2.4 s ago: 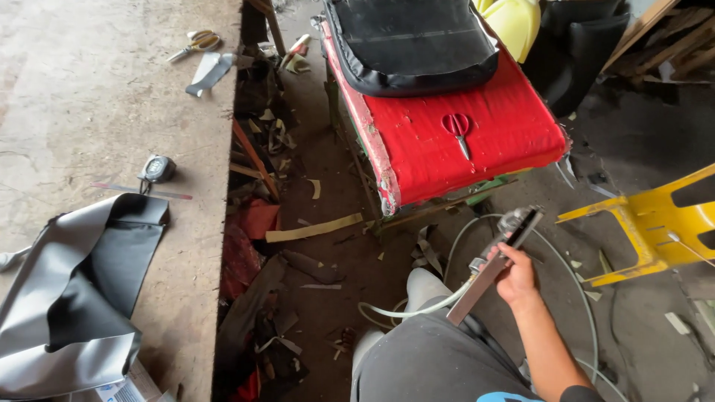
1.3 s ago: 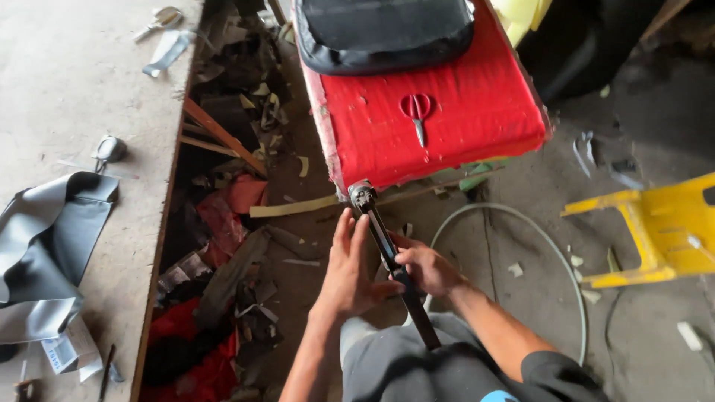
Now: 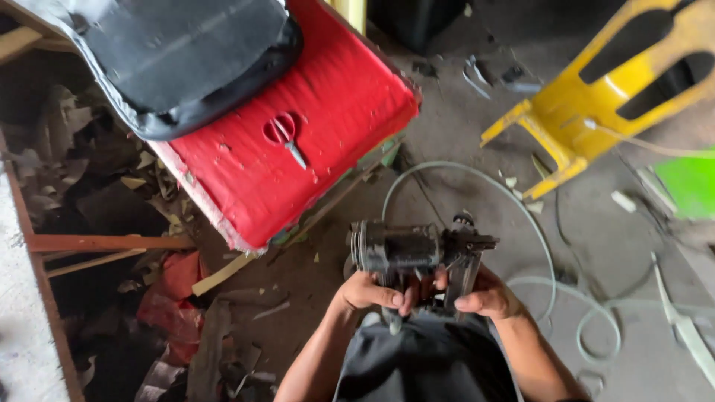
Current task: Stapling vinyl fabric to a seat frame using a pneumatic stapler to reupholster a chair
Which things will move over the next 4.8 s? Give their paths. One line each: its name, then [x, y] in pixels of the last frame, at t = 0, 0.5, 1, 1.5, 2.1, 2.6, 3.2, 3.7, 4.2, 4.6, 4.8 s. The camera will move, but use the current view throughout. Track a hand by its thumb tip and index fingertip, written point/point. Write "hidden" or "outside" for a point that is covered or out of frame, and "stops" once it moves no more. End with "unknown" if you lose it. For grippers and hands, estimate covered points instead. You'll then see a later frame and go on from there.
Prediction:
pneumatic staple gun: [416, 262] [435, 117] [361, 116] [358, 126] [345, 111] [340, 102] [339, 29] outside outside outside outside
black vinyl chair seat: [184, 56] [184, 56] [184, 56] [184, 56] [224, 65] [226, 44] [236, 34] [261, 39] [269, 46] stops
left hand: [404, 302]/[412, 312] [442, 135]/[426, 122] [379, 119]/[366, 120] [380, 114]/[351, 121] [360, 91]/[340, 113] [348, 81]/[333, 105] [345, 9]/[343, 26] outside outside outside outside
right hand: [455, 311]/[441, 287] [620, 179]/[621, 178] outside outside outside outside [281, 1]/outside [280, 2]/outside outside outside outside

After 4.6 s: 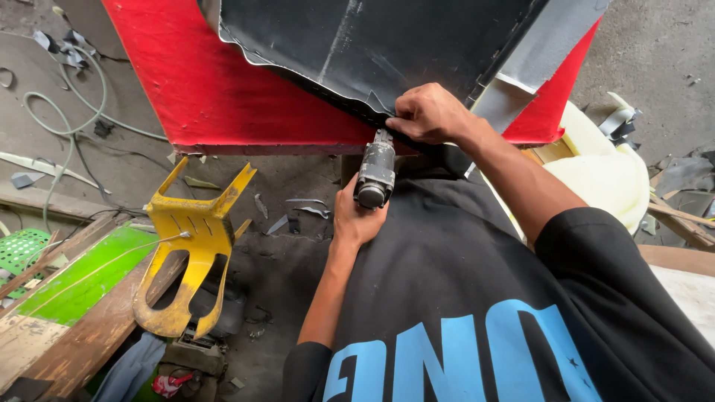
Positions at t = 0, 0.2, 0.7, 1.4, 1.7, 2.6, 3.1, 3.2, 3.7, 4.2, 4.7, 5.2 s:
pneumatic staple gun: [375, 173] [381, 182] [391, 169] [409, 178] [416, 180] [417, 195] [427, 176] [427, 177] [278, 234] [39, 166] [43, 162] [43, 162]
black vinyl chair seat: [380, 50] [378, 52] [374, 55] [366, 60] [366, 59] [362, 55] [360, 54] [360, 54] [414, 9] outside outside outside
left hand: [379, 196]/[375, 192] [381, 205]/[375, 201] [390, 197]/[383, 191] [400, 209]/[393, 198] [406, 212]/[399, 201] [395, 229]/[396, 201] [402, 216]/[403, 198] [402, 216]/[403, 196] [329, 212]/[314, 196] [208, 116]/[165, 104] outside outside
right hand: [391, 123]/[414, 122] [399, 130]/[423, 122] [407, 126]/[424, 118] [407, 124]/[423, 117] [408, 124]/[423, 117] [431, 150]/[452, 146] [433, 146]/[448, 144] [433, 146]/[445, 143] [371, 119]/[383, 88] [439, 108]/[472, 90] [439, 147]/[465, 145] [427, 141]/[459, 144]

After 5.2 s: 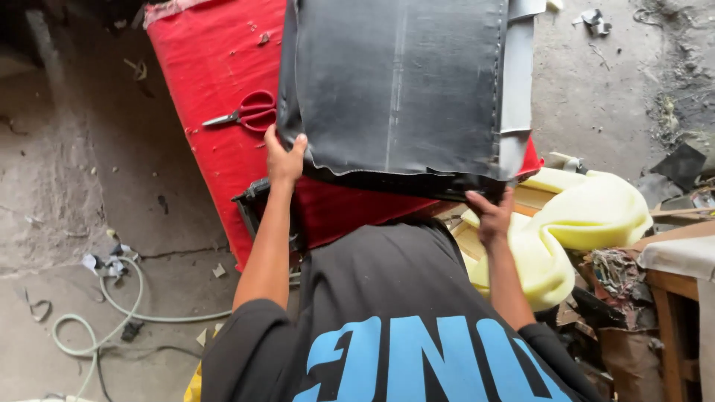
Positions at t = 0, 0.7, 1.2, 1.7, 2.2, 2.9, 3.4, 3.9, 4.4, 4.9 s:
black vinyl chair seat: [402, 84] [528, 12] outside outside outside outside outside outside [409, 48] [442, 67]
left hand: [301, 135]/[272, 125] [321, 81]/[250, 26] outside outside outside outside outside outside [345, 172]/[348, 164] [359, 197]/[351, 191]
right hand: [468, 189]/[491, 184] [656, 58]/outside outside outside outside outside outside outside [366, 167]/[393, 162] [383, 192]/[392, 183]

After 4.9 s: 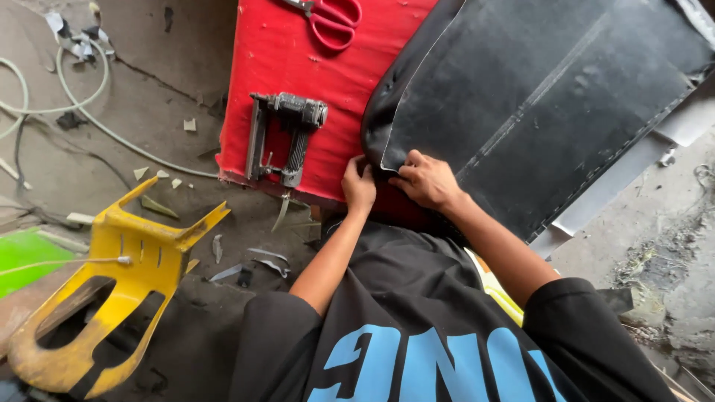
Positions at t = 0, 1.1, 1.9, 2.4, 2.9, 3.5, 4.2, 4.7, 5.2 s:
pneumatic staple gun: [283, 132] [428, 191] [450, 187] [456, 192] [466, 189] [457, 206] [319, 191] [331, 174] [421, 151]
black vinyl chair seat: [536, 112] [499, 148] [497, 148] [491, 154] [489, 154] [495, 153] [483, 161] [487, 164] [479, 170]
left hand: [368, 167]/[365, 156] [362, 248]/[363, 245] [377, 247]/[381, 239] [386, 251]/[386, 244] [393, 246]/[399, 234] [392, 260]/[394, 245] [319, 213]/[307, 188] [308, 203]/[306, 189] [331, 189]/[334, 175]
right hand: [394, 183]/[407, 180] [388, 179]/[407, 178] [391, 180]/[407, 177] [404, 192]/[417, 189] [405, 193]/[415, 189] [409, 191]/[417, 190] [368, 148]/[391, 161] [379, 142]/[393, 164] [380, 145]/[389, 166]

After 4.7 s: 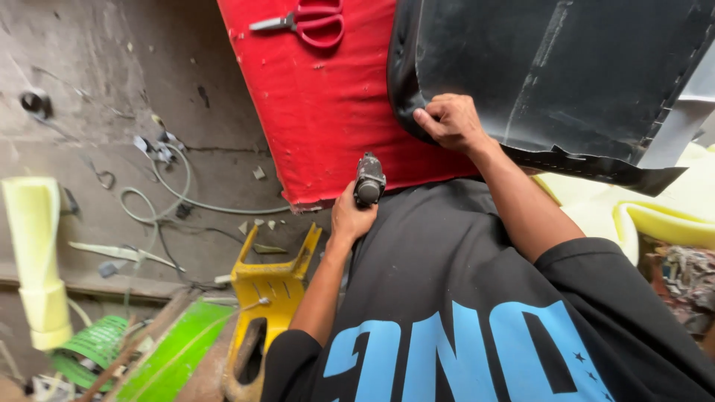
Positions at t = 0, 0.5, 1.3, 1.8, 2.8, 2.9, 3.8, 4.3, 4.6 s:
pneumatic staple gun: [369, 181] [387, 156] [399, 161] [395, 177] [410, 176] [412, 177] [433, 176] [357, 165] [319, 132]
black vinyl chair seat: [547, 73] [542, 83] [536, 86] [541, 86] [535, 84] [533, 83] [534, 85] [559, 60] [570, 24]
left hand: [373, 202]/[366, 190] [386, 183]/[383, 168] [395, 191]/[389, 176] [396, 204]/[390, 192] [408, 205]/[402, 197] [409, 206]/[404, 197] [436, 202]/[424, 192] [372, 181]/[345, 171] [364, 131]/[328, 118]
right hand: [414, 113]/[438, 127] [415, 115]/[435, 131] [413, 114]/[430, 129] [419, 129]/[429, 125] [431, 142]/[438, 128] [440, 143]/[445, 130] [445, 132]/[448, 128] [474, 142]/[474, 138] [541, 165]/[541, 169]

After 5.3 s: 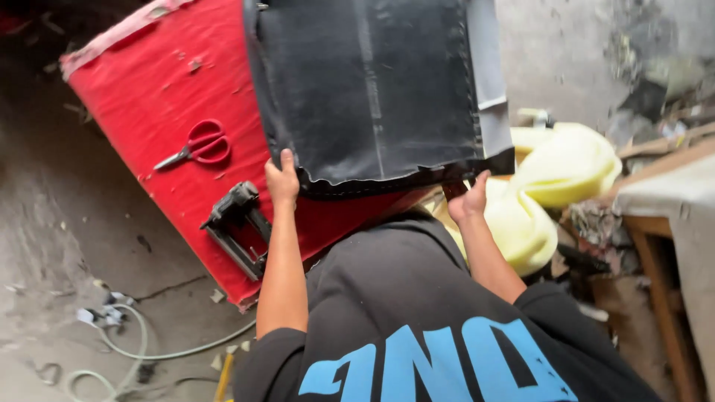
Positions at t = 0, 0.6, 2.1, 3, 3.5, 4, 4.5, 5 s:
pneumatic staple gun: [238, 227] [238, 227] [238, 227] [239, 233] [245, 230] [261, 224] [266, 196] [274, 203]
black vinyl chair seat: [374, 87] [372, 93] [397, 79] [365, 94] [381, 88] [401, 121] [397, 136] [395, 133]
left hand: [286, 149]/[278, 156] [281, 164]/[275, 186] [269, 133]/[256, 149] [278, 216]/[242, 216] [279, 226]/[242, 227] [274, 243]/[268, 248] [269, 219]/[267, 222] [276, 226]/[273, 231]
right hand: [490, 165]/[468, 167] [482, 172]/[466, 177] [520, 27]/[511, 38] [300, 178]/[326, 168] [302, 165]/[323, 168] [296, 169]/[313, 169] stops

